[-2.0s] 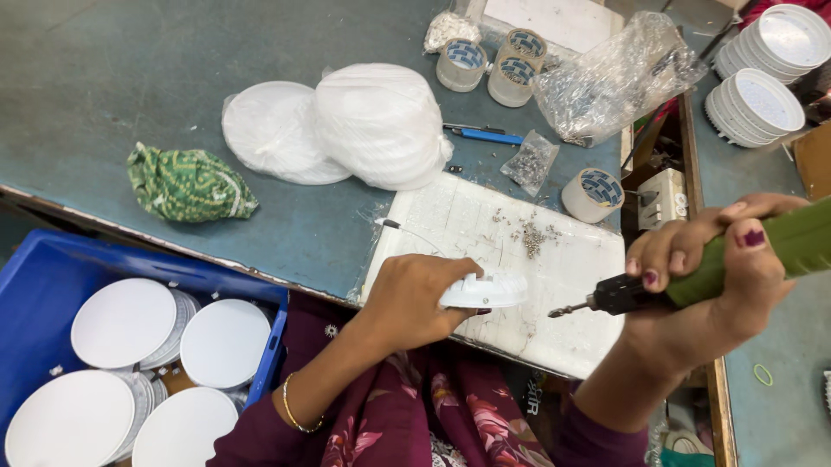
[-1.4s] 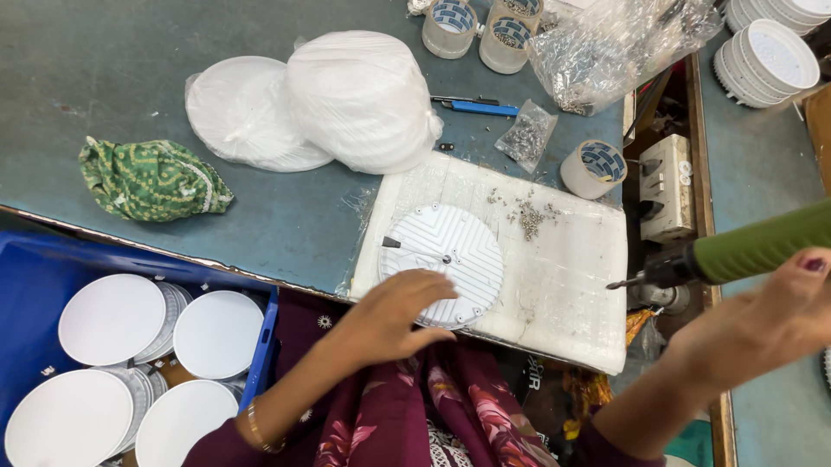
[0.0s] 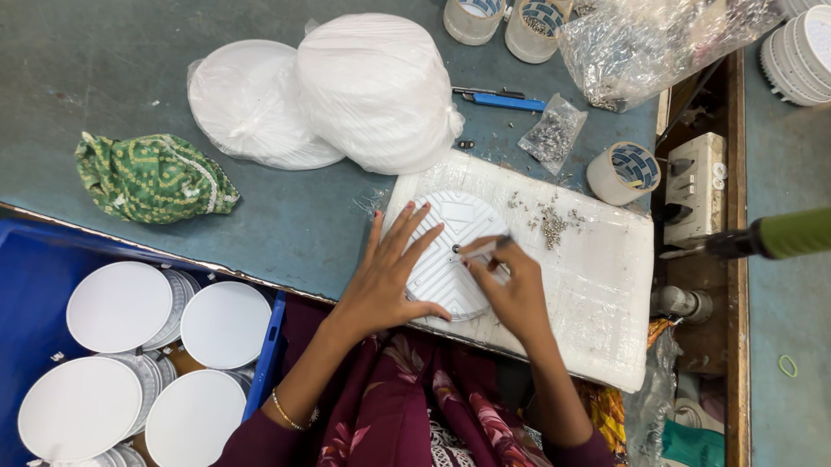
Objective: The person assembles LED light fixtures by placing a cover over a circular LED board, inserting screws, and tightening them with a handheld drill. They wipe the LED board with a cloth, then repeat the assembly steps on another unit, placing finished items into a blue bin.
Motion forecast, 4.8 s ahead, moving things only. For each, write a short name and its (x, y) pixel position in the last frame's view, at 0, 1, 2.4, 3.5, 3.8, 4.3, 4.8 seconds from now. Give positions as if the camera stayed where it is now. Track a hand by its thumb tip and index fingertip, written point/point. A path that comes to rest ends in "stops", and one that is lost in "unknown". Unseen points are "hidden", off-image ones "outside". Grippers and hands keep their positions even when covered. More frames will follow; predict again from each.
round white ribbed LED fixture: (451, 254) (451, 253) (450, 255) (454, 253) (458, 254) (465, 250) (472, 246)
small black cable clamp: (465, 144) (465, 144) (467, 213) hidden hidden hidden hidden
left hand: (448, 322)/(439, 223) (450, 317)/(460, 275) (447, 318)/(459, 272) (446, 315)/(448, 277) (460, 255)/(482, 235) outside (683, 79)/(657, 73)
right hand: (467, 265)/(465, 250) (493, 230)/(481, 223) (469, 227)/(474, 216) (454, 271)/(447, 258) (455, 268)/(449, 256) (479, 236)/(471, 229) (436, 256)/(429, 250)

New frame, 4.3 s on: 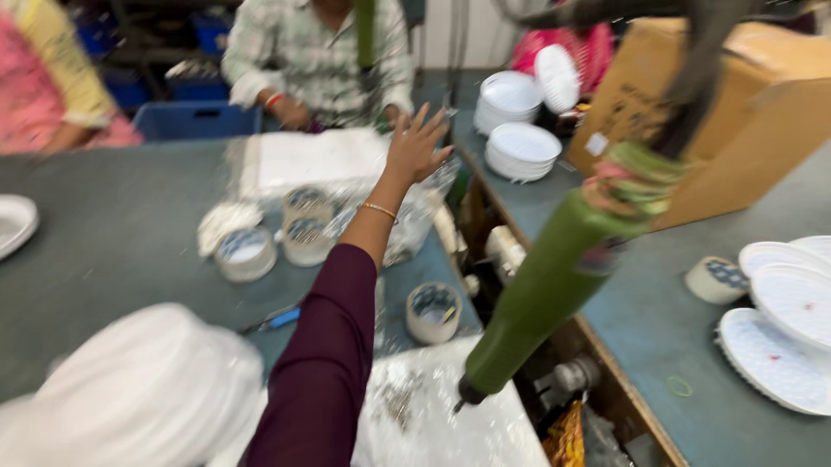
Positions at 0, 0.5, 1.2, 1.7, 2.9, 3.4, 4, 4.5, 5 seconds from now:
large clear plastic bag of hardware: (390, 218) (391, 218) (366, 225) (361, 256) (375, 264) stops
small clear bag of black parts: hidden hidden hidden hidden (318, 403) (332, 386) (332, 382) (341, 388) (343, 376)
left hand: (473, 139)/(463, 111) (425, 226)/(407, 230) (403, 260)/(401, 250) (402, 271)/(403, 262) (299, 376)/(293, 371) (326, 409)/(323, 403) (322, 388)/(322, 368) (335, 392)/(334, 382) (321, 379)/(310, 376)
right hand: outside outside outside outside (340, 392)/(332, 376) (360, 368)/(358, 364) (343, 384)/(339, 376) (353, 376)/(342, 380) (357, 381)/(363, 370)

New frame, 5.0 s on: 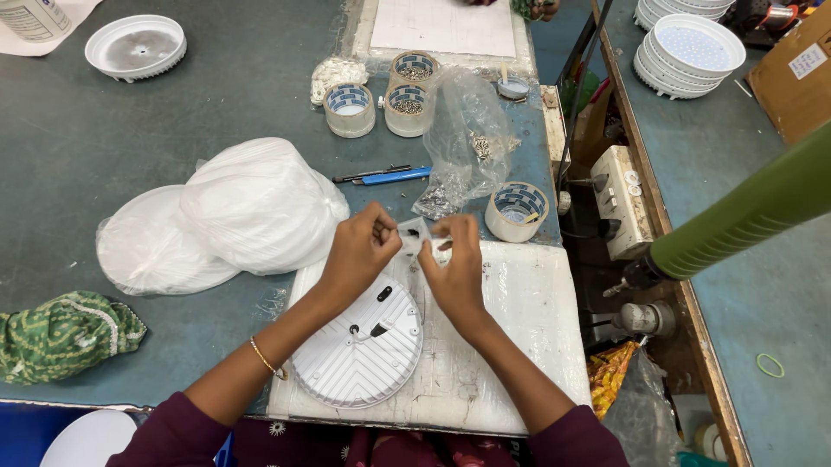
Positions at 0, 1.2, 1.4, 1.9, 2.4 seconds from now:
small clear bag of black parts: (414, 237) (437, 250) (404, 230) (363, 262) (332, 278)
left hand: (395, 234)/(386, 228) (416, 236)/(410, 232) (384, 220)/(383, 214) (329, 228)/(340, 226) (301, 282)/(300, 267)
right hand: (426, 245)/(433, 238) (437, 267)/(439, 257) (561, 359)/(562, 353) outside (767, 64)/(764, 57)

